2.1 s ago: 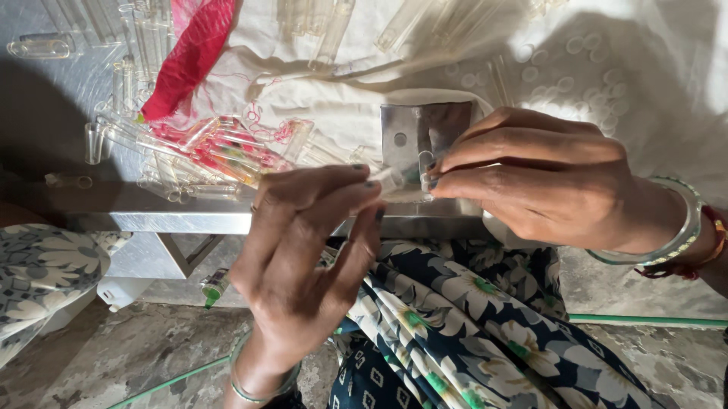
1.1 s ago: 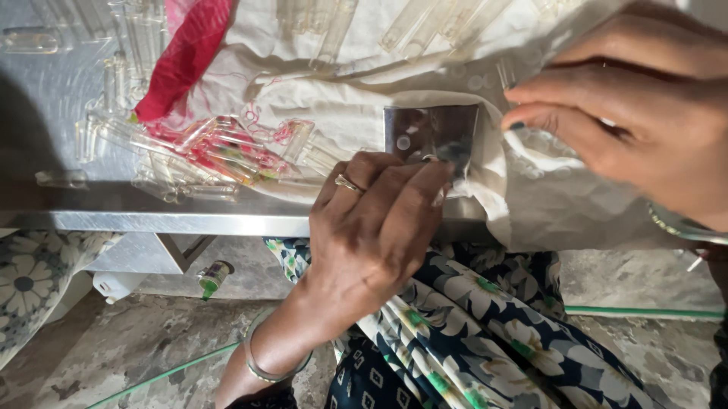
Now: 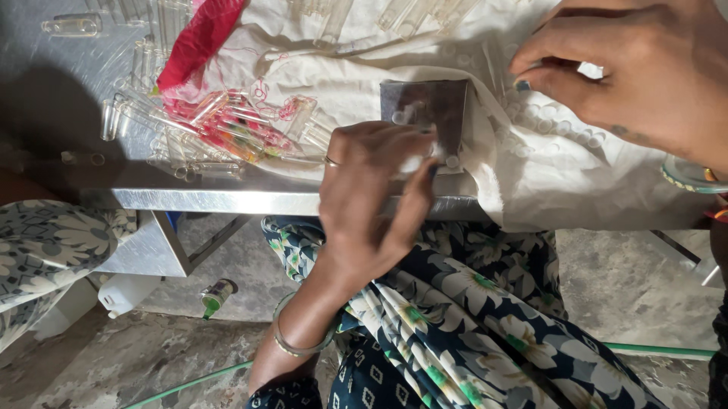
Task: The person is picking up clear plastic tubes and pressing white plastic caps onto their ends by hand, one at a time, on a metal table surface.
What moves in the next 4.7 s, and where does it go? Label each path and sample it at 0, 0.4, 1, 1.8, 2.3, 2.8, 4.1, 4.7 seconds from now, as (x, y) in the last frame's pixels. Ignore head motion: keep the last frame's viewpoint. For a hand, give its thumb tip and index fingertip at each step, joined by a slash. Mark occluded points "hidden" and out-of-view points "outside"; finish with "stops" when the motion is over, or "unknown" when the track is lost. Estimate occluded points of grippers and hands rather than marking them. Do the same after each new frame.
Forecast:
bunch of clear tubes with white caps: (419, 159) (379, 144) (331, 126) (390, 147) (427, 161) (281, 90) hidden hidden
clear plastic tube: hidden hidden (376, 74) (409, 181) hidden hidden hidden hidden
clear plastic tube: (334, 23) (334, 23) (334, 23) (334, 23) (334, 23) (334, 23) (420, 181) hidden
left hand: (431, 159)/(422, 140) (410, 16)/outside (369, 111)/(353, 94) (414, 193)/(399, 172) (436, 157)/(418, 150) (312, 83)/(325, 68) (425, 183)/(419, 165) (436, 120)/(426, 155)
right hand: (523, 73)/(525, 65) (521, 79)/(513, 67) (458, 121)/(455, 114) (446, 169)/(448, 147) (466, 127)/(453, 94) (458, 149)/(458, 137) (457, 128)/(466, 111) (531, 70)/(518, 57)

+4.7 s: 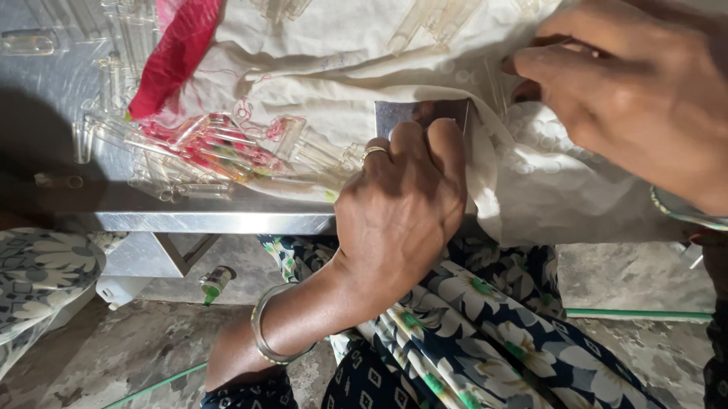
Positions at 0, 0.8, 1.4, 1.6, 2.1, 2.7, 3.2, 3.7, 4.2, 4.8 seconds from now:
bunch of clear tubes with white caps: hidden hidden hidden hidden hidden hidden hidden hidden (297, 105) (282, 171)
clear plastic tube: hidden hidden hidden hidden hidden hidden hidden (429, 38) (363, 72) (353, 157)
left hand: (431, 128)/(420, 165) (410, 18)/outside (390, 69)/(387, 32) (382, 154)/(359, 126) (410, 190)/(419, 176) (457, 153)/(425, 177) (450, 61)/(429, 66) (438, 38)/(421, 10) (363, 102)/(340, 83) (319, 172)/(330, 166)
right hand: (535, 70)/(521, 57) (512, 80)/(524, 71) (456, 186)/(460, 176) (449, 188)/(445, 183) (487, 123)/(492, 116) (529, 136)/(529, 95) (532, 98)/(533, 92) (481, 167)/(480, 149) (447, 189)/(432, 167) (426, 209)/(416, 165)

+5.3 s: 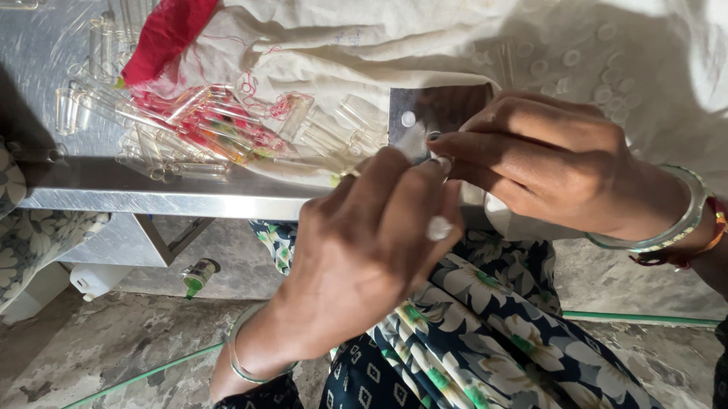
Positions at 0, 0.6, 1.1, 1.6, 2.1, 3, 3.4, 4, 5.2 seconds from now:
bunch of clear tubes with white caps: (437, 227) (334, 206) (219, 182) (295, 185) (339, 187) (354, 232) hidden hidden (313, 148)
clear plastic tube: hidden hidden hidden hidden (367, 158) (404, 186) hidden hidden hidden
left hand: (448, 194)/(433, 183) (464, 142)/(439, 169) (263, 149)/(273, 150) (348, 142)/(366, 111) (358, 163)/(347, 140) (389, 215)/(372, 188) (431, 172)/(435, 175) (468, 153)/(433, 165) (351, 131)/(331, 117)
right hand: (447, 175)/(447, 146) (504, 100)/(502, 80) (501, 101)/(500, 90) (467, 168)/(463, 162) (455, 179)/(446, 173) (452, 184)/(473, 147) (532, 89)/(526, 76) (565, 97)/(551, 89) (456, 199)/(445, 167)

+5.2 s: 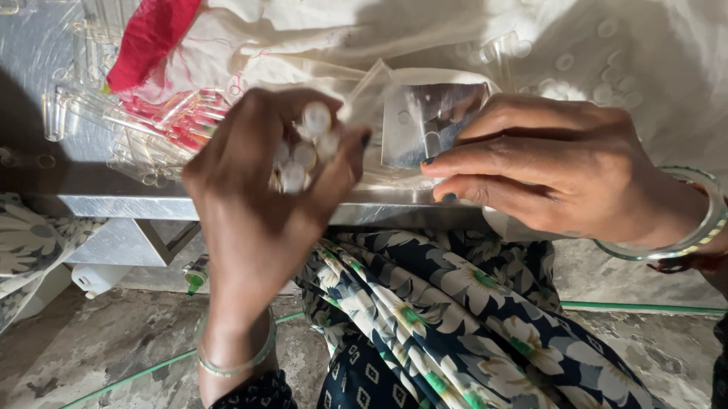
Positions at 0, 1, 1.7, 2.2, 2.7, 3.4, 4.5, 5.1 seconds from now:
bunch of clear tubes with white caps: (303, 148) hidden (418, 177) (346, 133) (363, 181) (384, 240) (319, 251) (347, 127)
left hand: (341, 131)/(320, 116) (429, 171)/(432, 188) (454, 153)/(431, 138) (443, 130)/(403, 111) unknown
right hand: (449, 198)/(437, 166) (569, 89)/(564, 86) (542, 88)/(547, 73) (576, 61)/(557, 49) (485, 144)/(490, 136) (458, 156)/(482, 137) (536, 68)/(537, 62) (523, 95)/(522, 74)

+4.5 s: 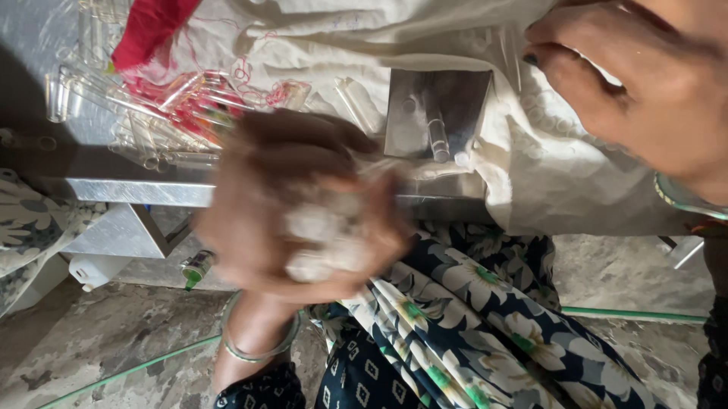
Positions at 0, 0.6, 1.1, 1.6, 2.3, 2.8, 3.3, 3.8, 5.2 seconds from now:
bunch of clear tubes with white caps: (324, 239) (352, 114) hidden hidden hidden hidden hidden hidden hidden
clear plastic tube: hidden hidden hidden hidden (390, 157) (458, 167) (537, 178) (627, 191) hidden
left hand: (399, 189)/(373, 179) (357, 108)/(334, 90) (341, 20)/outside unknown
right hand: (547, 55)/(549, 49) (534, 82)/(535, 59) (525, 94)/(529, 79) (488, 174)/(486, 145) (443, 178)/(445, 145) (538, 89)/(542, 68) (568, 93)/(558, 73) (548, 77)/(560, 61) (485, 106)/(488, 106)

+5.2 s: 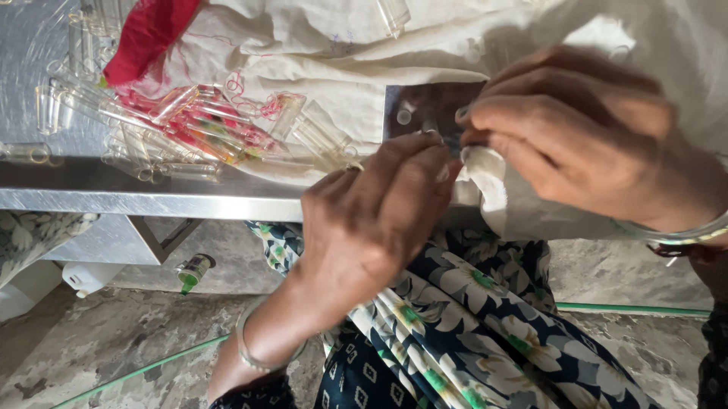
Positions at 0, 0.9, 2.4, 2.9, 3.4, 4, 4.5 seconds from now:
small bunch of clear tubes with white caps: (441, 170) (248, 95) hidden hidden (425, 180) hidden hidden
left hand: (447, 172)/(431, 155) (312, 63)/(308, 78) (445, 158)/(430, 182) (426, 152)/(432, 161) (453, 171)/(432, 146) (596, 99)/(542, 103) (549, 142)/(550, 119)
right hand: (480, 110)/(483, 110) (566, 58)/(544, 53) (508, 109)/(506, 91) (532, 131)/(517, 111) (508, 119)/(517, 102) (570, 84)/(569, 66) (580, 61)/(569, 41)

